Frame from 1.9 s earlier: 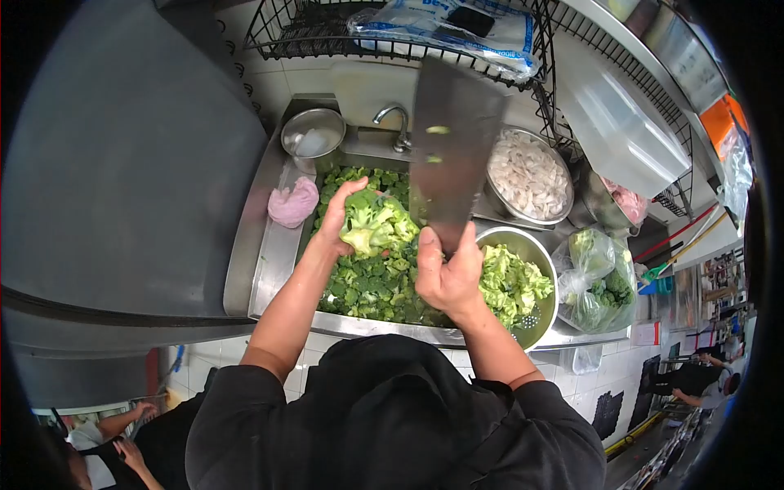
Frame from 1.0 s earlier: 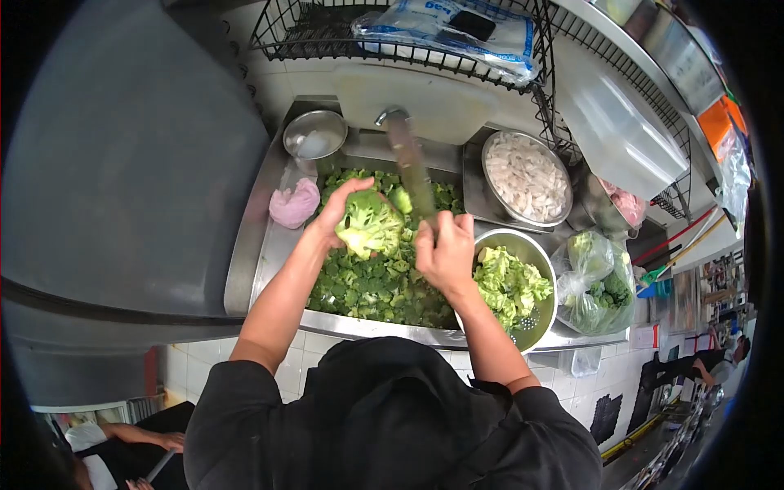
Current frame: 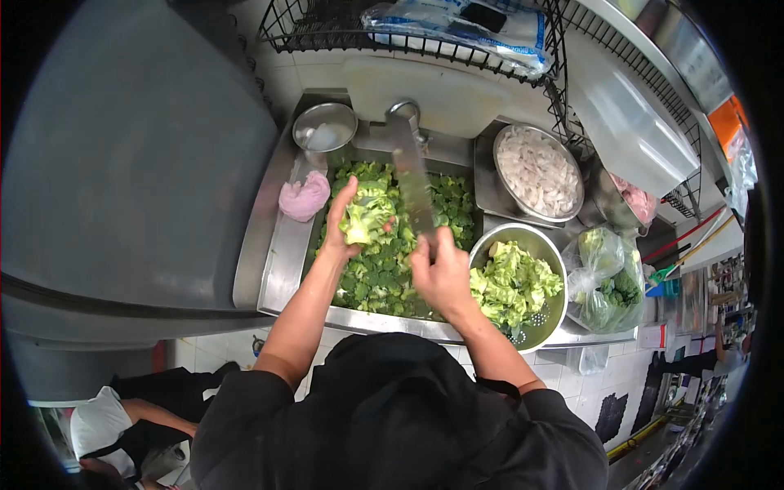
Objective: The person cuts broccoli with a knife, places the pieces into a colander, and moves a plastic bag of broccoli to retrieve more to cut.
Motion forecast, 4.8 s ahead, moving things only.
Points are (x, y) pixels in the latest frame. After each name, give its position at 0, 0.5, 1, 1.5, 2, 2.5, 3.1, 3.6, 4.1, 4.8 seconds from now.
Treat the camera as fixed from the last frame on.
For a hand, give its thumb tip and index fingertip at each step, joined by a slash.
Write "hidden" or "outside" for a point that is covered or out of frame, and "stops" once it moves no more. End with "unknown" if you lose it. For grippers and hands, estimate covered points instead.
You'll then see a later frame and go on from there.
steel cleaver with dark handle: (413, 181) (384, 188) (432, 203) (456, 227) (462, 286) (497, 277) (517, 278) (442, 249) (397, 209) (445, 188)
pale trimmed broccoli head: (369, 216) (375, 225) (373, 222) (382, 227) (445, 252) (490, 267) (464, 277) (449, 257) (402, 230) (365, 236)
left hand: (351, 177)/(381, 187) (335, 175)/(392, 196) (349, 199)/(382, 199) (362, 211)/(383, 207) (419, 240)/(438, 239) (473, 259)/(469, 258) (455, 250)/(465, 255) (459, 266)/(455, 231) (413, 240)/(413, 209) (370, 235)/(375, 213)
right hand: (417, 243)/(426, 239) (401, 246)/(414, 237) (418, 258)/(428, 256) (462, 272)/(469, 265) (488, 323)/(492, 317) (510, 320)/(513, 314) (521, 317)/(524, 308) (463, 290)/(476, 256) (411, 253)/(421, 230) (434, 235)/(441, 222)

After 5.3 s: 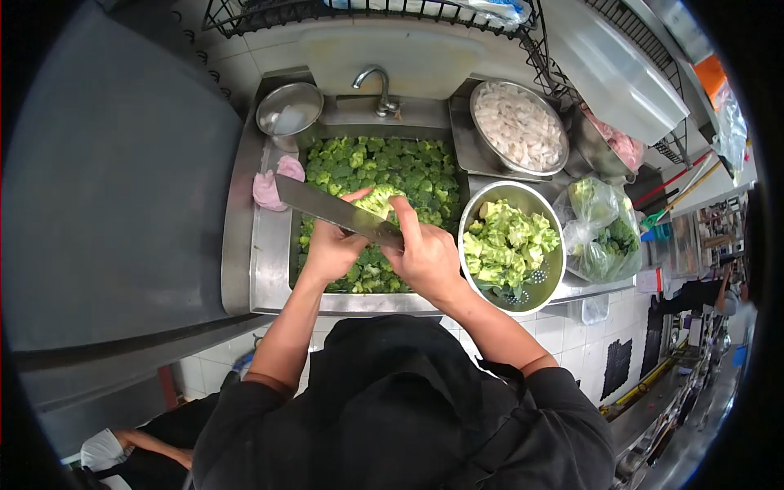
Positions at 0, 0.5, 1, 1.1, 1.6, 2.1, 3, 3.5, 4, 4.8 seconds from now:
steel cleaver with dark handle: (343, 214) (377, 166) (337, 217) (339, 209) (398, 178) (558, 219) (565, 243) (577, 260) (596, 291) (610, 339)
pale trimmed broccoli head: (377, 203) (363, 212) (369, 202) (372, 199) (361, 231) hidden hidden hidden hidden hidden
left hand: (373, 230)/(367, 189) (372, 221)/(368, 185) (369, 225)/(362, 182) (372, 225)/(363, 184) (354, 236)/(367, 212) (481, 232)/(481, 232) (487, 222)/(485, 221) (463, 215)/(458, 205) (509, 207)/(511, 185) (627, 249)/(633, 219)
right hand: (388, 236)/(394, 198) (390, 214)/(399, 194) (392, 234)/(388, 201) (390, 235)/(389, 203) (396, 229)/(398, 199) (529, 246)/(532, 247) (541, 267)/(542, 268) (560, 287)/(559, 286) (586, 314)/(583, 312) (599, 353)/(596, 349)

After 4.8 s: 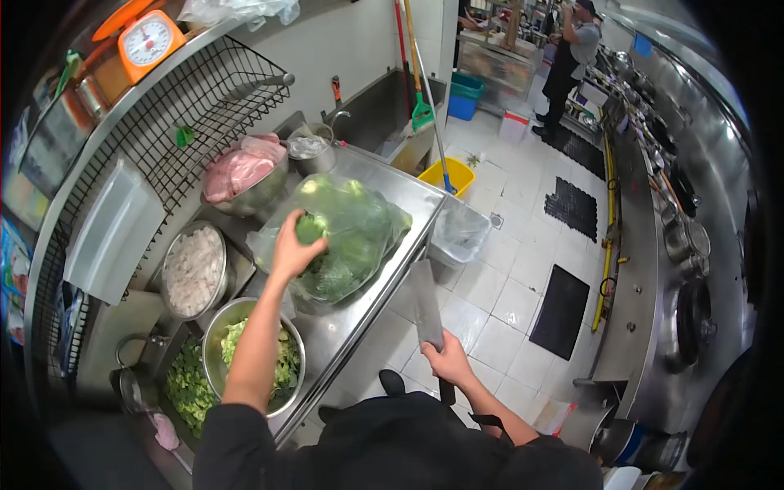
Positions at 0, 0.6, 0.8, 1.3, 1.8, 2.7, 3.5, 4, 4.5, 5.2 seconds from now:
steel cleaver with dark handle: (428, 309) (242, 351) (217, 367) (243, 342) (253, 334) (199, 373) (124, 398) (122, 402) (121, 396) (131, 371)
green broccoli head: (310, 229) (211, 383) (205, 394) (214, 378) (221, 391) (176, 422) (159, 431) (147, 441) (143, 450) (170, 421)
left hand: (323, 238)/(299, 207) (184, 395)/(196, 369) (196, 392)/(192, 384) (212, 372)/(192, 370) (195, 398)/(209, 373) (166, 424)/(164, 411) (160, 441)/(155, 421) (153, 449)/(137, 429) (152, 457)/(131, 438) (163, 424)/(159, 404)
right hand: (422, 342)/(424, 335) (282, 377)/(273, 363) (258, 387)/(250, 376) (280, 366)/(275, 357) (284, 361)/(283, 353) (220, 407)/(223, 405) (148, 427)/(149, 423) (147, 434)/(146, 430) (147, 434)/(141, 420) (154, 412)/(152, 399)

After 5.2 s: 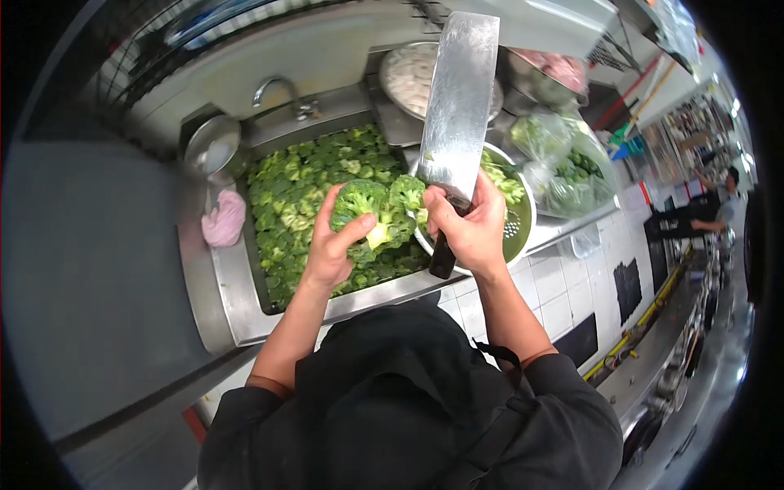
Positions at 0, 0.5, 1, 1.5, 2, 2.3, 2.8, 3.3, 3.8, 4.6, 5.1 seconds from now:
steel cleaver with dark handle: (458, 116) (542, 139) (566, 152) (560, 147) (559, 145) (561, 144) (569, 145) (547, 165) (545, 145) (560, 148) (520, 145)
green broccoli head: (371, 214) (491, 223) (524, 229) (524, 232) (517, 229) (511, 227) (514, 228) (526, 227) (510, 230) (482, 235) (433, 248)
left hand: (367, 214)/(351, 181) (497, 242)/(513, 192) (532, 228)/(526, 194) (529, 240)/(527, 202) (520, 232)/(510, 197) (514, 228)/(501, 194) (513, 222)/(498, 190) (529, 215)/(515, 185) unknown
right hand: (427, 192)/(435, 172) (525, 206)/(528, 180) (550, 198)/(552, 183) (548, 201)/(549, 178) (543, 196)/(543, 182) (542, 195)/(542, 185) (555, 195)/(548, 185) (556, 231)/(574, 210) (549, 215)/(558, 204) (545, 206)/(547, 197) (511, 207)/(508, 193)

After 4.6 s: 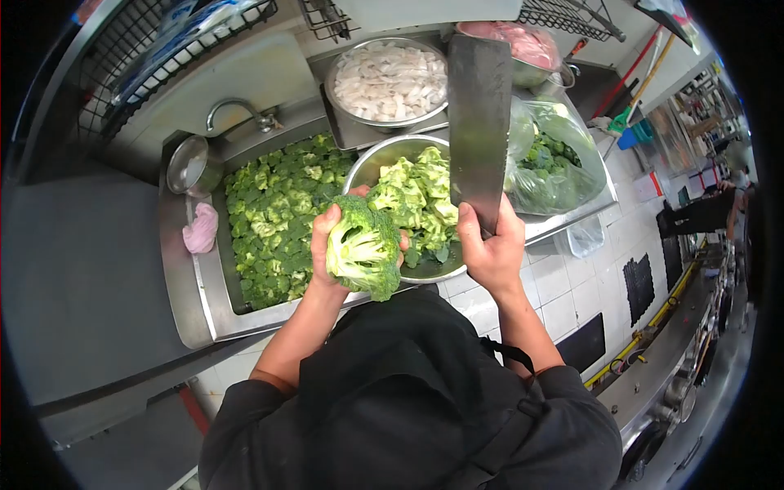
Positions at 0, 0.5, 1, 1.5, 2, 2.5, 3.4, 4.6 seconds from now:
steel cleaver with dark handle: (479, 135) (417, 140) (284, 248) (306, 246) (446, 227) (334, 258) (333, 259) (380, 195)
green broccoli head: (364, 247) (325, 260) (343, 290) (356, 285) (345, 276) (359, 298) (361, 301) (281, 258)
left hand: (325, 203)/(370, 185) (281, 224)/(325, 199) (299, 249)/(319, 209) (308, 242)/(332, 213) (288, 244)/(338, 219) (320, 235)/(341, 215) (320, 270)/(339, 240) (250, 233)/(270, 218)
right hand: (461, 208)/(464, 197) (409, 214)/(407, 198) (367, 251)/(364, 225) (398, 232)/(388, 213) (436, 221)/(437, 208) (421, 244)/(416, 230) (424, 267)/(423, 243) (393, 208)/(400, 215)

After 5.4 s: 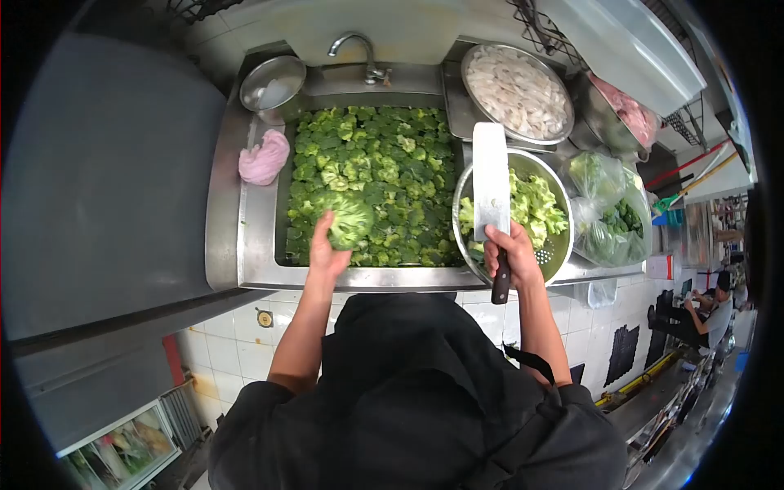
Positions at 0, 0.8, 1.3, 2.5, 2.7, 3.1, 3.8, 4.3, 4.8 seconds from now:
steel cleaver with dark handle: (491, 186) (459, 121) (463, 112) (567, 203) (594, 203) (508, 179) (367, 142) (390, 138) (392, 139)
green broccoli head: (347, 220) (331, 177) (348, 181) (528, 229) (508, 230) (455, 202) (347, 187) stops
left hand: (327, 209)/(340, 197) (321, 183)/(331, 147) (348, 208)/(330, 143) (532, 247)/(531, 200) (507, 237)/(508, 198) (464, 216)/(454, 172) (357, 199)/(351, 157) (336, 201)/(329, 155) (345, 207)/(341, 156)
right hand: (488, 223)/(489, 229) (403, 204)/(412, 193) (408, 202)/(419, 188) (551, 261)/(559, 260) (569, 248)/(575, 243) (509, 247)/(517, 245) (378, 212)/(393, 208) (389, 207)/(401, 203) (384, 212)/(400, 210)

